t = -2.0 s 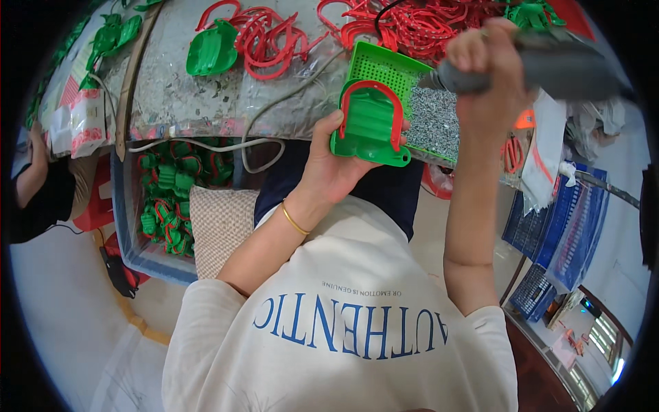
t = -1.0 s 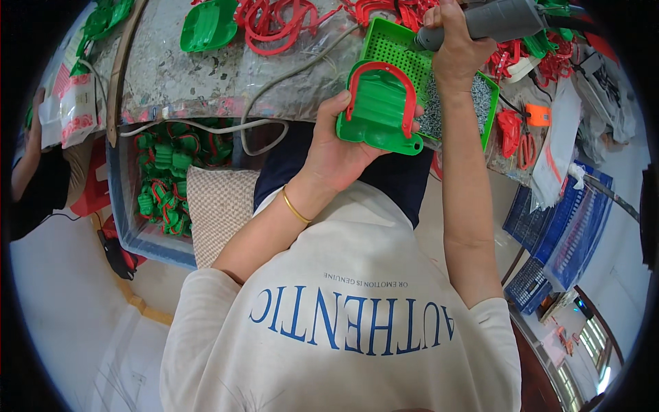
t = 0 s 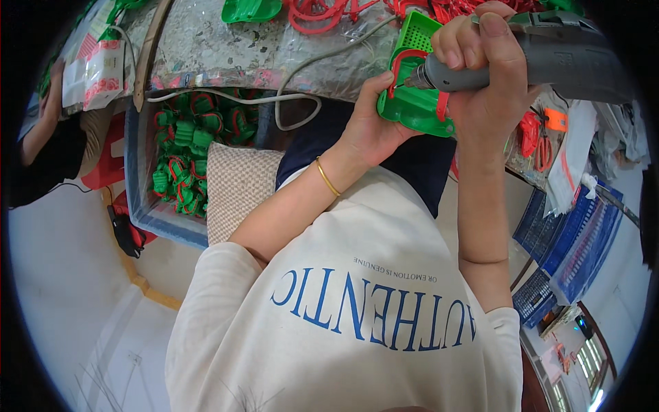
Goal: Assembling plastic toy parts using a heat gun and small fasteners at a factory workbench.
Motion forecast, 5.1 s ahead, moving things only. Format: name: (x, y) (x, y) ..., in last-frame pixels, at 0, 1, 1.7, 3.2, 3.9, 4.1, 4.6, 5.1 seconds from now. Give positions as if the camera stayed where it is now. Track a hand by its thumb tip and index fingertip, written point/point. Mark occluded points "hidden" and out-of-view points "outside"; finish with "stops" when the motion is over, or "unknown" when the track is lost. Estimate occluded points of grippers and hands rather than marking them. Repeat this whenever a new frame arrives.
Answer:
grey electric screwdriver: (530, 64) (549, 81) hidden hidden hidden hidden hidden hidden
green toy jaw with red teeth: (415, 98) (415, 99) (209, 163) hidden hidden hidden hidden hidden
green plastic toy jaw: (251, 7) (251, 7) (251, 7) (233, 19) (400, 80) (384, 91) (393, 93) (385, 87)
red U-shaped teeth piece: hidden hidden hidden outside (400, 45) (377, 64) (392, 65) (403, 69)
left hand: (387, 68)/(426, 70) (389, 72)/(427, 76) (183, 164)/(211, 144) (245, 42)/(249, 37) (315, 58)/(325, 31) (334, 66)/(388, 62) (355, 80)/(388, 63) (373, 100)/(374, 54)
right hand: (488, 15)/(479, 7) (490, 45)/(485, 28) (623, 119)/(624, 113) outside (421, 41)/(410, 44) (399, 54)/(391, 57) (413, 56)/(421, 46) (422, 71)/(420, 65)

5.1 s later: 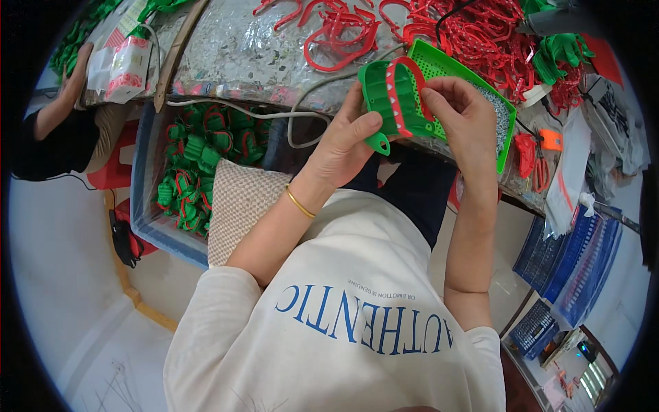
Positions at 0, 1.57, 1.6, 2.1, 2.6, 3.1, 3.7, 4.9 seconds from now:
grey electric screwdriver: (561, 21) (561, 21) (561, 21) (561, 21) (586, 52) (583, 67) (534, 58) (533, 63)
green plastic toy jaw: (391, 101) (392, 112) (392, 112) (389, 124) (439, 145) (433, 133) stops
red U-shaped teeth piece: (407, 91) (398, 95) (398, 95) (392, 103) (446, 123) (439, 113) stops
left hand: (381, 113)/(382, 76) (403, 132)/(378, 73) (403, 132)/(379, 73) (367, 114)/(409, 114) (426, 117)/(456, 130) (419, 106)/(448, 119) stops
right hand: (424, 92)/(423, 87) (415, 100)/(415, 98) (415, 100)/(415, 98) (536, 116)/(546, 115) (574, 31)/(562, 18) (551, 42)/(541, 34) (504, 44)/(509, 44) (505, 41)/(510, 43)

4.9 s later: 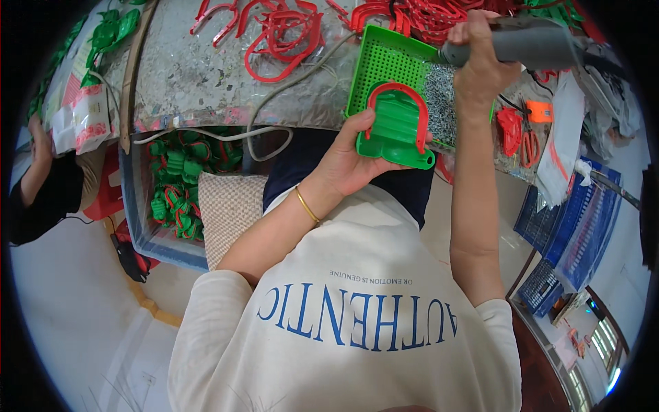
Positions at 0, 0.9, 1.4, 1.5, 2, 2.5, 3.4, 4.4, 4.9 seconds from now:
grey electric screwdriver: (510, 45) (520, 66) (514, 71) (511, 71) (529, 83) (495, 35) (498, 37) (533, 138) (526, 135)
left hand: (371, 104)/(413, 108) (371, 106)/(407, 106) (372, 110)/(408, 106) (372, 110)/(406, 105) (372, 104)/(410, 104) (366, 99)/(412, 106) (366, 97)/(412, 105) (364, 106)/(399, 99) (364, 103)/(400, 98)
right hand: (474, 15)/(481, 15) (474, 30)/(475, 28) (475, 34)/(476, 36) (472, 35)/(475, 40) (497, 48)/(496, 48) (458, 7)/(466, 11) (464, 6)/(474, 7) (501, 87)/(504, 77) (494, 97)/(491, 98)

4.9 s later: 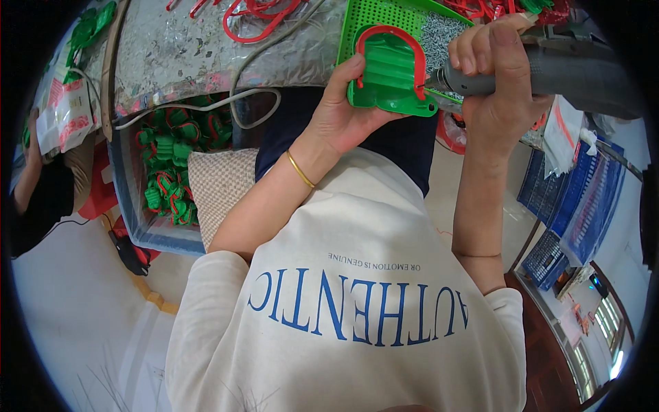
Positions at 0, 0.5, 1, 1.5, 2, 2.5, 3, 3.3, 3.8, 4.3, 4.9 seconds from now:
grey electric screwdriver: (546, 70) hidden outside outside outside (498, 32) (467, 36) (494, 46) hidden hidden hidden
green plastic toy jaw: (389, 73) (387, 85) (387, 83) (387, 81) (387, 80) (385, 85) (382, 90) (384, 88) (203, 166) hidden hidden
red U-shaped teeth piece: (391, 48) (389, 60) (388, 59) (388, 57) (388, 55) (378, 55) (375, 56) (375, 52) (197, 153) hidden hidden
left hand: (355, 55)/(396, 52) (355, 63)/(402, 66) unknown
right hand: (503, 33)/(499, 36) (545, 3)/outside outside outside outside outside outside (407, 4)/outside unknown

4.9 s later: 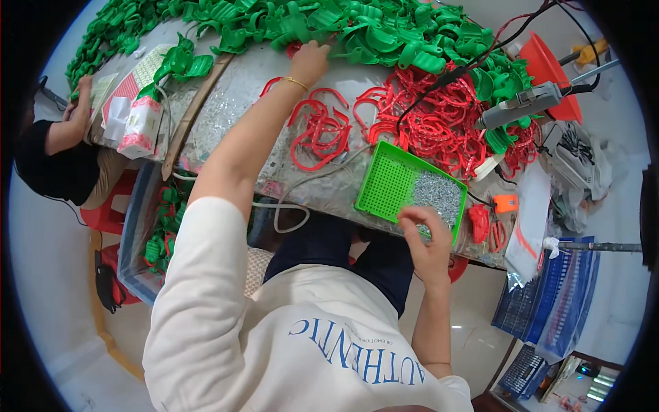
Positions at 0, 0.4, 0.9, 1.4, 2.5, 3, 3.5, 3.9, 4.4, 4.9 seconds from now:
green plastic toy jaw: (335, 43) (323, 66) (362, 201) (330, 206) (323, 203) (357, 206) (372, 201) (361, 198) (361, 198) (357, 191)
red U-shaped teeth piece: hidden hidden hidden (365, 118) (378, 140) (359, 194) (406, 185) (355, 195) (353, 190) (355, 197)
left hand: (327, 60)/(331, 46) (302, 91)/(300, 77) (298, 207)/(305, 170) (291, 192)/(332, 183) (290, 190)/(332, 185) (332, 194)/(360, 188) (357, 200)/(368, 182) (339, 192)/(365, 182) (336, 192)/(362, 181) (348, 202)/(354, 179)
right hand: (406, 222)/(406, 214) (409, 222)/(408, 208) (364, 189)/(367, 171) (355, 123)/(356, 103) (376, 127)/(371, 106) (385, 186)/(388, 173) (388, 193)/(390, 181) (372, 188)/(379, 182) (379, 190)/(385, 180) (352, 221)/(355, 201)

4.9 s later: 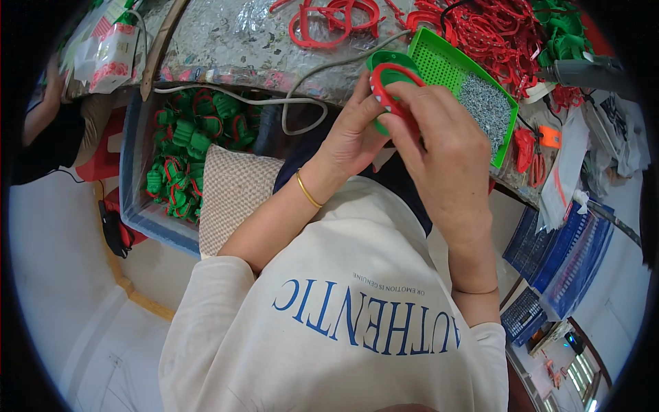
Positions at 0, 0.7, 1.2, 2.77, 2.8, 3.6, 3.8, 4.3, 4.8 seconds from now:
grey electric screwdriver: (589, 73) (589, 73) (589, 73) (589, 73) (589, 73) (589, 73) (589, 73) (589, 66) (537, 43)
green plastic toy jaw: (391, 82) (400, 98) (399, 97) (400, 107) (399, 105) (420, 134) (422, 135) (421, 125) (416, 116)
red U-shaped teeth piece: (395, 87) (418, 108) (418, 93) (403, 89) (400, 88) (427, 111) (431, 112) (427, 104) (421, 96)
left hand: (381, 95)/(387, 69) (372, 90)/(392, 70) (373, 92)/(391, 70) (394, 114)/(389, 71) (390, 111)/(389, 71) (397, 106)/(439, 121) (402, 106)/(442, 122) (397, 93)/(439, 112) (393, 89)/(435, 107)
right hand: (391, 119)/(397, 91) (444, 89)/(452, 85) (434, 88)/(431, 83) (421, 96)/(425, 92) (421, 96)/(424, 92) unknown

